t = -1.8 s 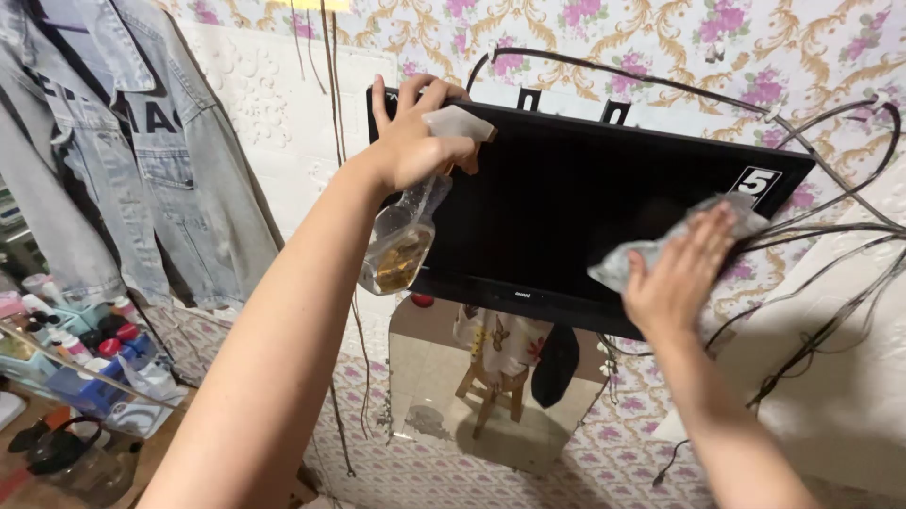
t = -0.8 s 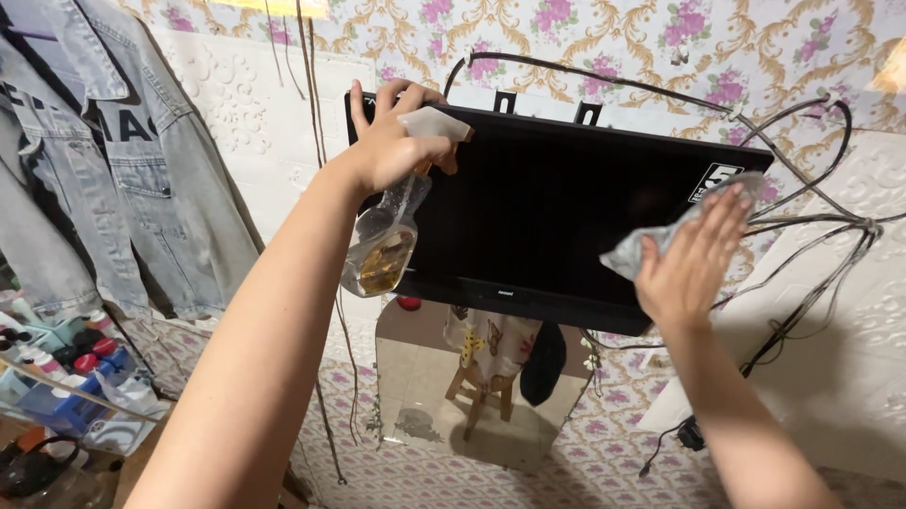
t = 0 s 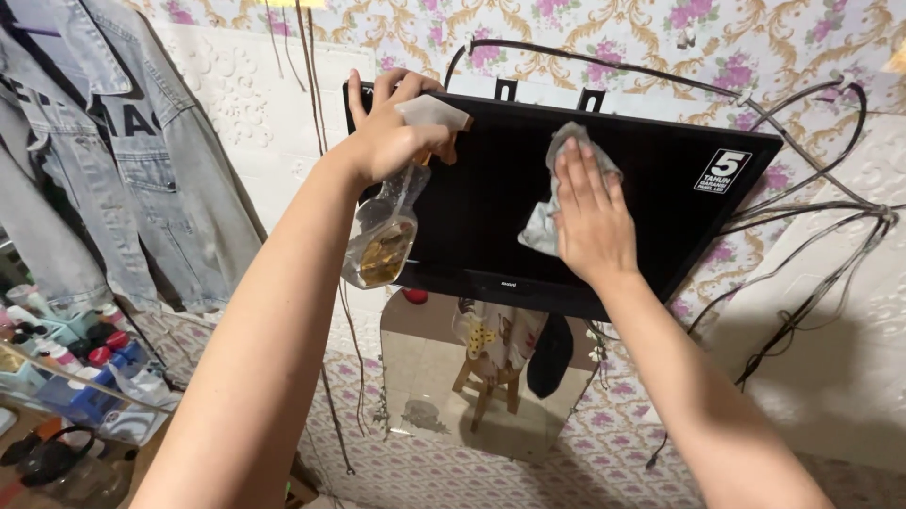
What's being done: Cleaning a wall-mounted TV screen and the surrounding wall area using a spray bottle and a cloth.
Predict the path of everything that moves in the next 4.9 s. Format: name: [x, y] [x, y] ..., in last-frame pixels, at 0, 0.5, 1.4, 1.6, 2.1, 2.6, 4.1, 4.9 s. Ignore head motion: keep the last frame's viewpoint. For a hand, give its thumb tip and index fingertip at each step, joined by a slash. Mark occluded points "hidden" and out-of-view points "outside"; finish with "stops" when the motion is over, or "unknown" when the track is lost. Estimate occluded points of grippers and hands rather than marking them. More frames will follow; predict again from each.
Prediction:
clear spray bottle: [392, 211] [392, 211] [376, 188] [374, 193] [378, 190] [387, 191] [467, 211] [654, 183]
light grey cleaning cloth: [565, 189] [531, 208] [419, 194] [461, 221] [558, 286] [688, 148] [543, 108] [583, 102]
left hand: [445, 147]/[450, 115] [445, 139]/[443, 100] [412, 102]/[423, 121] [406, 104]/[431, 126] [421, 106]/[445, 131] [422, 106]/[456, 108] [523, 140]/[526, 111] [553, 107]/[520, 93]
right hand: [559, 216]/[561, 162] [520, 218]/[534, 161] [411, 239]/[399, 196] [429, 286]/[405, 246] [572, 307]/[549, 275] [694, 143]/[712, 110] [483, 211]/[527, 121] [630, 139]/[655, 103]

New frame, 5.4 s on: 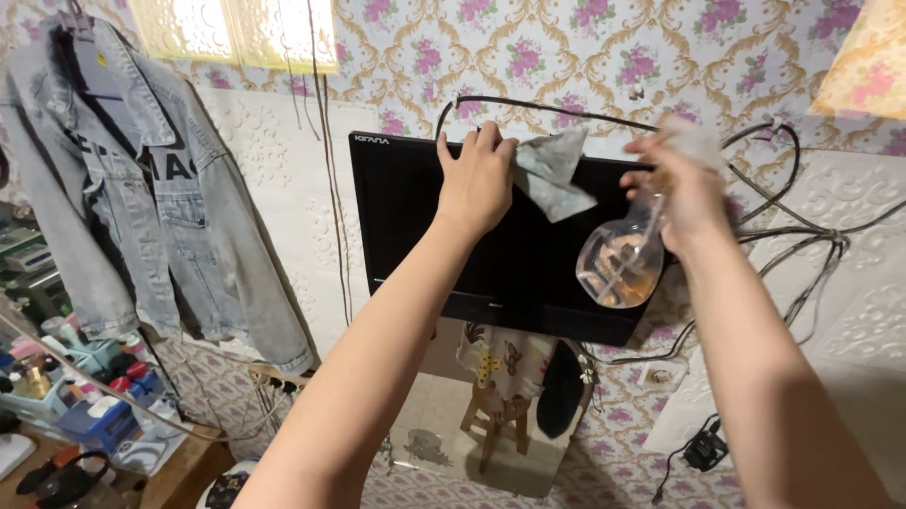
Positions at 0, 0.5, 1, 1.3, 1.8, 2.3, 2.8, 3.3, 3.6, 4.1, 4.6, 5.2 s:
clear spray bottle: [637, 229] [629, 246] [623, 247] [626, 251] [623, 252] [620, 250] [624, 252] [619, 250] [625, 250] [623, 251] stops
light grey cleaning cloth: [549, 171] [507, 183] [509, 188] [455, 181] [370, 179] [518, 197] [367, 176] [441, 188] [540, 202] [365, 176] [476, 193] [344, 174]
left hand: [504, 170]/[512, 148] [502, 165]/[515, 146] [507, 162]/[513, 149] [447, 164]/[458, 144] [358, 150]/[364, 129] [508, 168]/[519, 154] [360, 153]/[376, 133] [436, 162]/[449, 144] [539, 173]/[552, 153] [355, 151]/[369, 134] [470, 167]/[485, 147] [337, 146]/[346, 127]
right hand: [651, 146]/[645, 142] [619, 179]/[614, 160] [615, 181]/[618, 157] [613, 187]/[615, 162] [607, 186]/[610, 162] [608, 185]/[612, 160] [606, 188]/[608, 163] [600, 188]/[604, 163] [604, 187]/[609, 164] [602, 190]/[607, 164] stops

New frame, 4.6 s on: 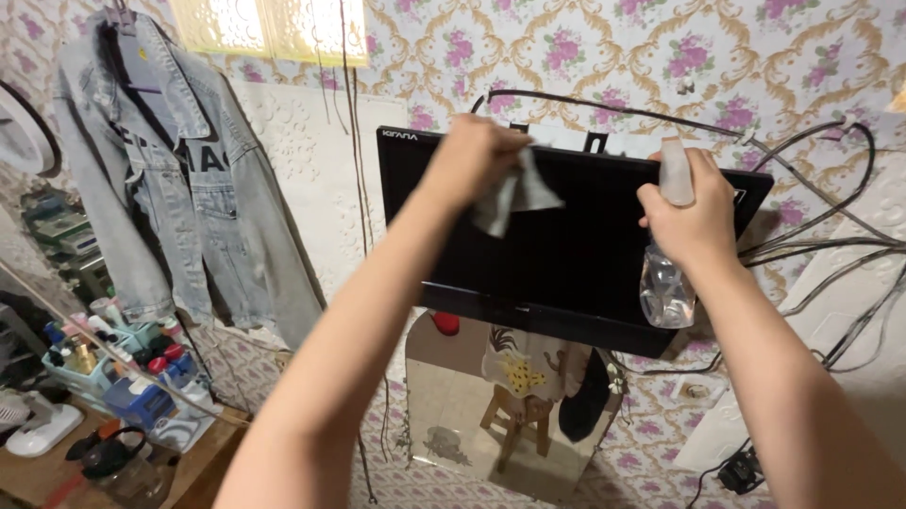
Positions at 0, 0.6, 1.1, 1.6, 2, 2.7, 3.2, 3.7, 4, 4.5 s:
light grey cleaning cloth: [517, 188] [382, 164] [535, 187] [507, 185] [404, 171] [503, 184] [405, 174] [580, 197] [467, 176] [535, 192]
left hand: [511, 160]/[529, 139] [375, 135]/[386, 116] [539, 157]/[550, 140] [509, 158]/[533, 138] [403, 137]/[415, 118] [504, 157]/[519, 140] [403, 140]/[411, 123] [584, 168]/[604, 149] [463, 154]/[482, 137] [541, 161]/[552, 143]

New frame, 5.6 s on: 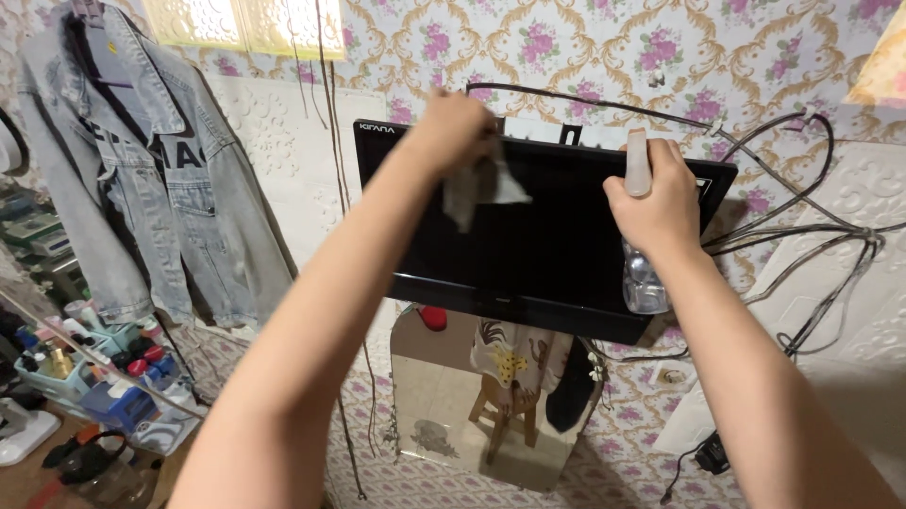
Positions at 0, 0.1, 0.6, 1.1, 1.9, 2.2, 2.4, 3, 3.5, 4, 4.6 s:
light grey cleaning cloth: [481, 181] [532, 186] [489, 181] [405, 171] [462, 181] [393, 172] [432, 175] [568, 189] [402, 175] [571, 205] [398, 177]
left hand: [483, 149]/[484, 136] [533, 155]/[541, 140] [493, 154]/[492, 133] [400, 139]/[408, 125] [459, 155]/[467, 131] [395, 142]/[404, 127] [428, 142]/[434, 133] [571, 162]/[586, 145] [409, 144]/[420, 132] [575, 163]/[585, 155] [404, 151]/[406, 133]

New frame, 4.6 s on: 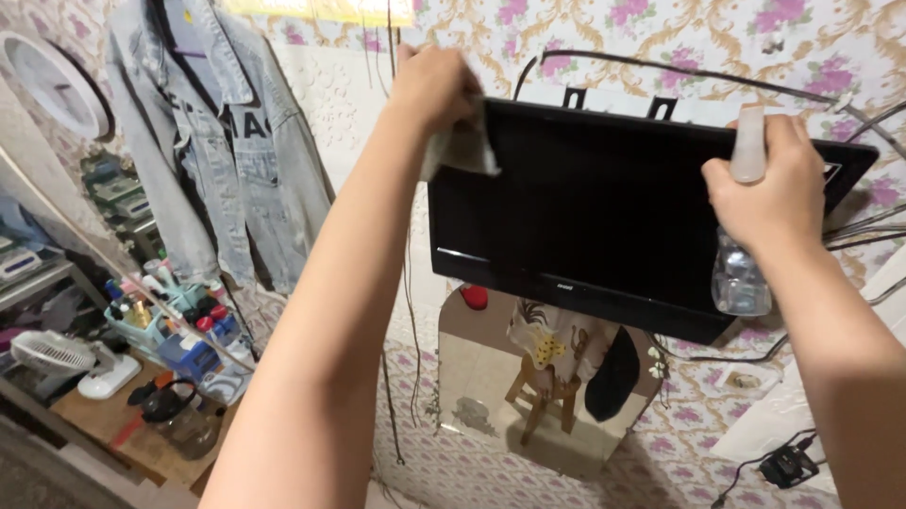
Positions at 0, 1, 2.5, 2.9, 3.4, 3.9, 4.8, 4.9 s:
clear spray bottle: [742, 233] [748, 238] [757, 241] stops
light grey cleaning cloth: [462, 146] [469, 145] [493, 146] [628, 127] [567, 144] [502, 130] [494, 222] [497, 240]
left hand: [470, 118]/[474, 98] [478, 131]/[491, 95] [505, 110]/[494, 93] [679, 205]/[675, 138] [639, 175]/[556, 113] [555, 149]/[477, 105] [529, 243]/[479, 198] [538, 261]/[488, 216]
right hand: [723, 164]/[744, 145] [724, 163]/[750, 139] [723, 162]/[761, 133] [725, 162]/[761, 130] [730, 159]/[767, 129] [730, 156]/[767, 129] [724, 160]/[763, 133] [724, 159]/[759, 132]

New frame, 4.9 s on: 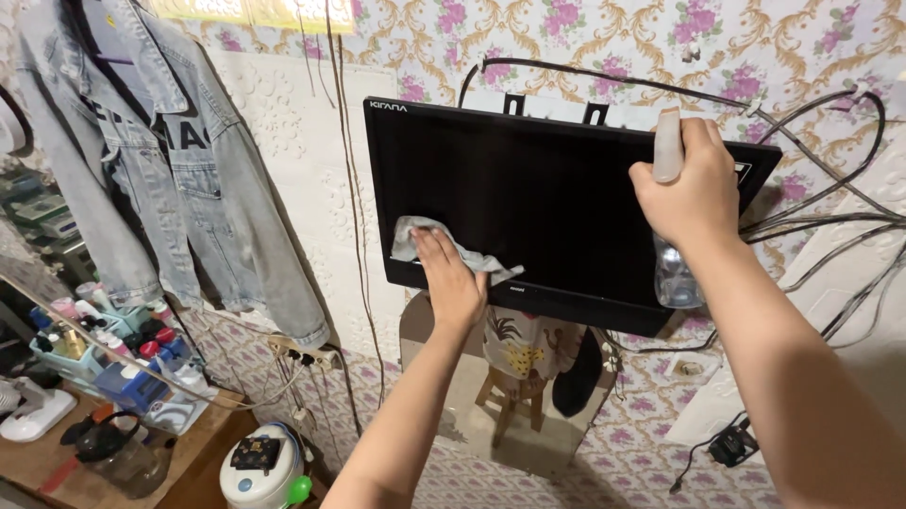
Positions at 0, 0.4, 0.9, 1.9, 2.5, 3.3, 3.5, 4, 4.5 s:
clear spray bottle: [677, 233] [675, 233] [673, 232] [696, 235] stops
light grey cleaning cloth: [444, 247] [448, 151] [438, 167] [634, 230] [463, 271] [434, 173] [436, 218] [568, 179] [428, 167]
left hand: [486, 266]/[434, 225] [500, 159]/[417, 130] [488, 172]/[408, 148] [669, 295]/[660, 227] [454, 293]/[481, 266] [471, 189]/[408, 146] [472, 235]/[418, 192] [600, 209]/[544, 155] [457, 186]/[399, 141]
right hand: [642, 164]/[670, 138] [644, 165]/[669, 137] [642, 164]/[669, 139] [667, 160]/[686, 131] stops

